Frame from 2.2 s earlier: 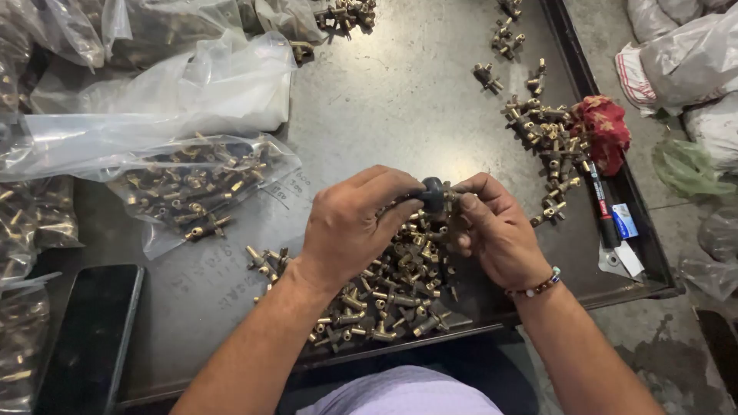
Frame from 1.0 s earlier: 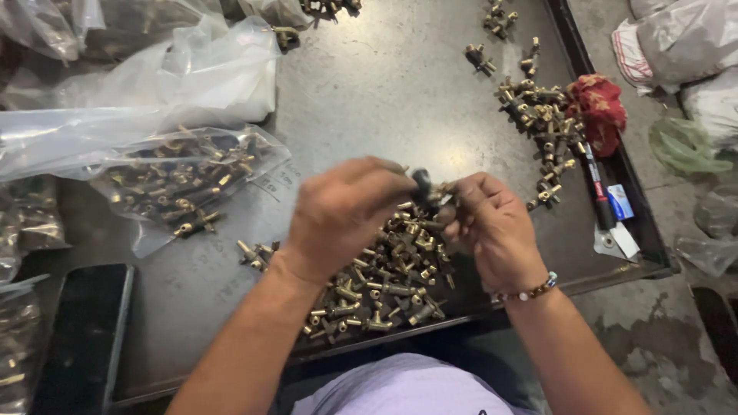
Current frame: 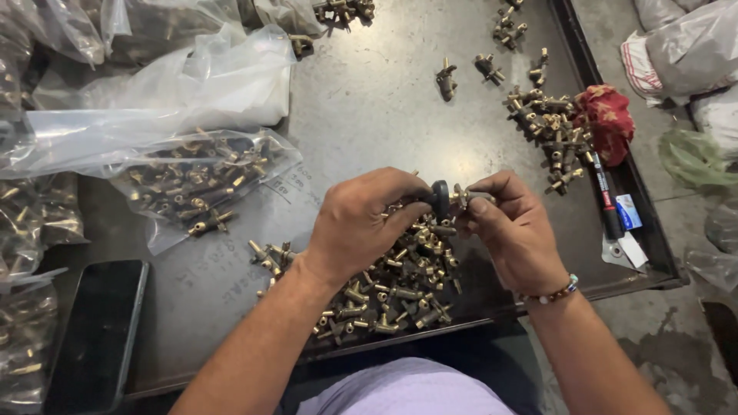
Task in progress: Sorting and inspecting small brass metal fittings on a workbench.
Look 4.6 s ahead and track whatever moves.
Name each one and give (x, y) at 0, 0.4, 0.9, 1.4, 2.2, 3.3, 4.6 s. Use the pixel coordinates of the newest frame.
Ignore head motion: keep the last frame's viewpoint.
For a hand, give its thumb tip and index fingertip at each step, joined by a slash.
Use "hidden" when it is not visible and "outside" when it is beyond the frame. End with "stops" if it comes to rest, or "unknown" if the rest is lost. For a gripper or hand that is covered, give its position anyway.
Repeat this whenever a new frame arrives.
black round knob: (441, 199) (435, 213) (447, 200) (448, 208) (415, 176) (421, 180) (429, 188)
brass valve fitting: (468, 198) (452, 212) (466, 205) (469, 207) (432, 202) hidden hidden
brass valve fitting: (446, 81) (446, 81) (446, 81) (446, 81) (446, 78) (442, 184) (448, 194)
left hand: (426, 208)/(424, 190) (420, 209)/(422, 200) (422, 214)/(435, 194) (437, 211)/(430, 200) (404, 185)/(398, 173) (407, 187)/(405, 172) (411, 197)/(418, 179)
right hand: (480, 203)/(477, 193) (459, 229)/(462, 211) (477, 203)/(468, 200) (481, 212)/(476, 201) (438, 95)/(460, 81) (448, 190)/(442, 179) (446, 192)/(441, 185)

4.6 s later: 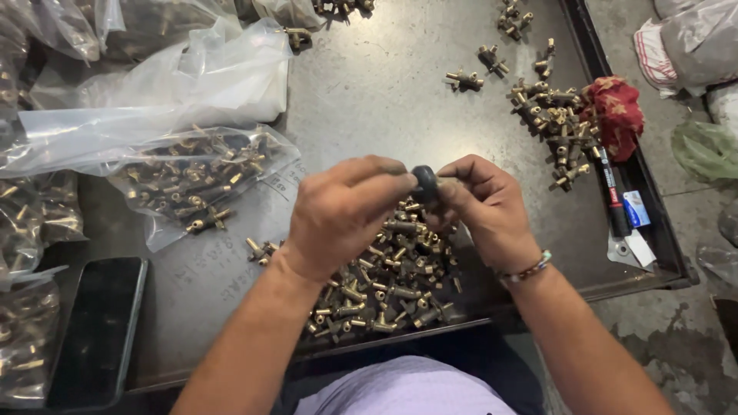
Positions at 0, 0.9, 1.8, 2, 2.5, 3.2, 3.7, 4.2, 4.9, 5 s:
black round knob: (424, 184) (433, 228) (421, 250) (429, 246) (434, 242) (425, 236) (413, 251) (401, 261) (407, 241) (394, 251)
brass valve fitting: hidden (453, 230) (442, 250) (449, 244) (450, 245) (442, 241) (435, 250) (421, 258) (429, 244) (416, 244)
left hand: (406, 194)/(413, 176) (416, 222)/(420, 218) (406, 250)/(406, 239) (410, 256)/(407, 240) (421, 254)/(419, 237) (403, 250)/(412, 235) (395, 255)/(395, 246) (384, 264)/(383, 260) (395, 254)/(389, 236) (378, 243)/(382, 243)
right hand: (445, 188)/(441, 181) (457, 236)/(466, 215) (452, 254)/(448, 237) (447, 258)/(449, 239) (452, 247)/(444, 236) (442, 242)/(435, 235) (437, 260)/(433, 243) (429, 266)/(425, 247) (426, 247)/(420, 239) (424, 255)/(420, 236)

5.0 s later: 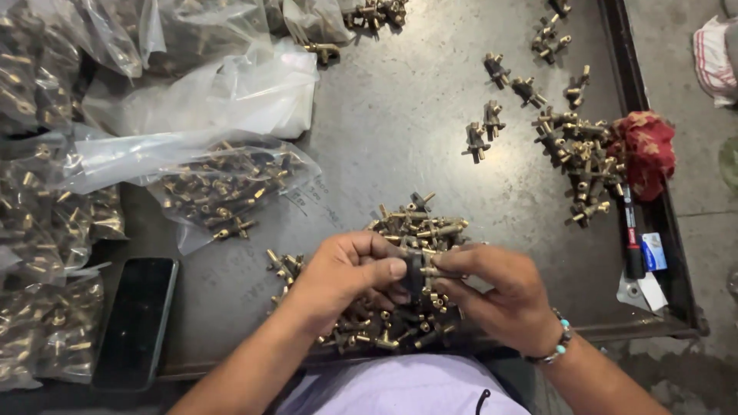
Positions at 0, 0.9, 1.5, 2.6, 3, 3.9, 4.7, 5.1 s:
black round knob: (413, 277) (423, 273) (441, 266) (406, 251) (428, 233) (443, 239) (441, 189) (413, 162)
brass valve fitting: (438, 272) (449, 271) (462, 266) hidden hidden hidden hidden hidden
brass valve fitting: (475, 142) (475, 142) (475, 142) (482, 141) (465, 226) (465, 224) (463, 179) (482, 195)
left hand: (396, 267)/(402, 265) (407, 271)/(409, 264) (422, 274)/(423, 253) (398, 263)/(392, 253) (417, 247)/(409, 234) (428, 249)/(424, 233) (426, 198)/(423, 182) (404, 174)/(396, 164)
right hand: (445, 286)/(443, 264) (449, 284)/(452, 263) (465, 272)/(460, 255) (471, 150)/(495, 141) (470, 226)/(468, 213) (470, 232)/(467, 216) (460, 186)/(460, 171) (506, 182)/(495, 166)

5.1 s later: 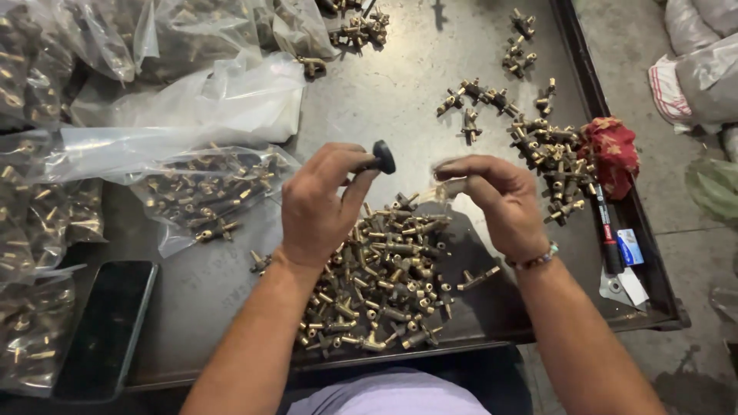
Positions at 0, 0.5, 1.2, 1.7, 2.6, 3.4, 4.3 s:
black round knob: (383, 157) (393, 174) (401, 177) (402, 178) (397, 191) (377, 170) (387, 180)
brass valve fitting: (470, 126) (466, 125) (435, 175) (427, 182) (413, 191) (427, 191) hidden
brass valve fitting: (450, 103) (438, 125) (416, 133) (416, 133) (416, 133) (416, 133) (426, 171)
left hand: (376, 169)/(368, 159) (385, 187)/(379, 176) (390, 188)/(383, 173) (390, 188)/(385, 173) (382, 193)/(385, 180) (369, 180)/(361, 169) (378, 189)/(371, 179)
right hand: (467, 170)/(456, 160) (451, 117)/(470, 124) (450, 169)/(446, 165) (440, 181)/(435, 174) (419, 203)/(419, 188) (440, 186)/(436, 174) (448, 158)/(446, 151)

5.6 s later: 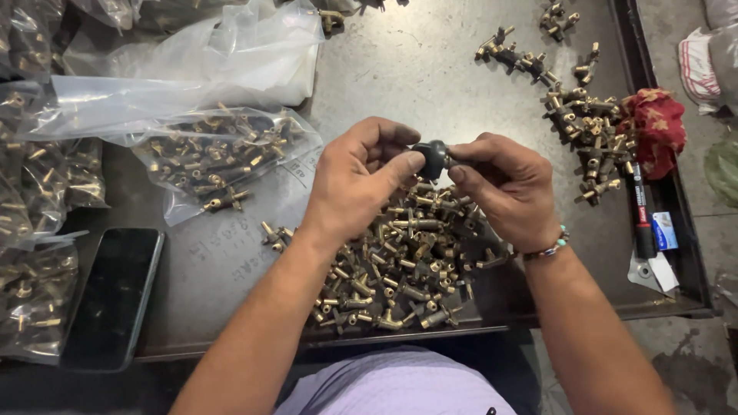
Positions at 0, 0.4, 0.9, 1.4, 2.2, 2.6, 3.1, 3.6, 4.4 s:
black round knob: (432, 159) (440, 156) (412, 132) (427, 160) (437, 150) (439, 152) (442, 160) stops
brass valve fitting: hidden hidden hidden (493, 67) (469, 153) (467, 154) (463, 164) (463, 164) (467, 144)
left hand: (417, 159)/(416, 140) (422, 164)/(429, 147) (405, 144)/(396, 134) (419, 169)/(415, 156) (423, 162)/(419, 142) (426, 162)/(422, 143) (428, 169)/(429, 149) (429, 170)/(429, 152) (424, 169)/(424, 156)
right hand: (454, 172)/(449, 156) (466, 158)/(460, 165) (485, 140)/(483, 133) (507, 64)/(488, 52) (480, 157)/(470, 146) (476, 160)/(467, 148) (468, 169)/(460, 153) (469, 167)/(464, 154) (513, 100)/(510, 57)

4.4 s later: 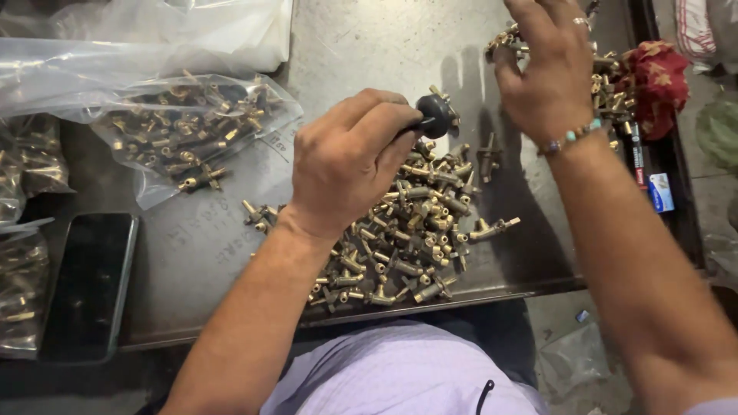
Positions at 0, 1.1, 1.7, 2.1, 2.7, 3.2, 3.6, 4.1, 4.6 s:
black round knob: (432, 115) (443, 136) (447, 145) (452, 145) (458, 153) (458, 134) (453, 130) (429, 95) (424, 99)
brass valve fitting: hidden (487, 118) (499, 122) (499, 122) (471, 94) (449, 93) (451, 95) (455, 97) (450, 104)
left hand: (413, 129)/(412, 114) (425, 150)/(425, 135) (428, 157)/(428, 142) (436, 154)/(433, 140) (440, 166)/(435, 147) (438, 150)/(434, 126) (436, 144)/(430, 121) (415, 110)/(406, 94) (408, 112)/(402, 98)
right hand: (508, 50)/outside (499, 113)/(504, 100) outside/(637, 405) (559, 143)/(549, 153) (485, 91)/(481, 65) (462, 101)/(467, 75) (456, 104)/(461, 78) (467, 102)/(470, 77) (453, 111)/(457, 87)

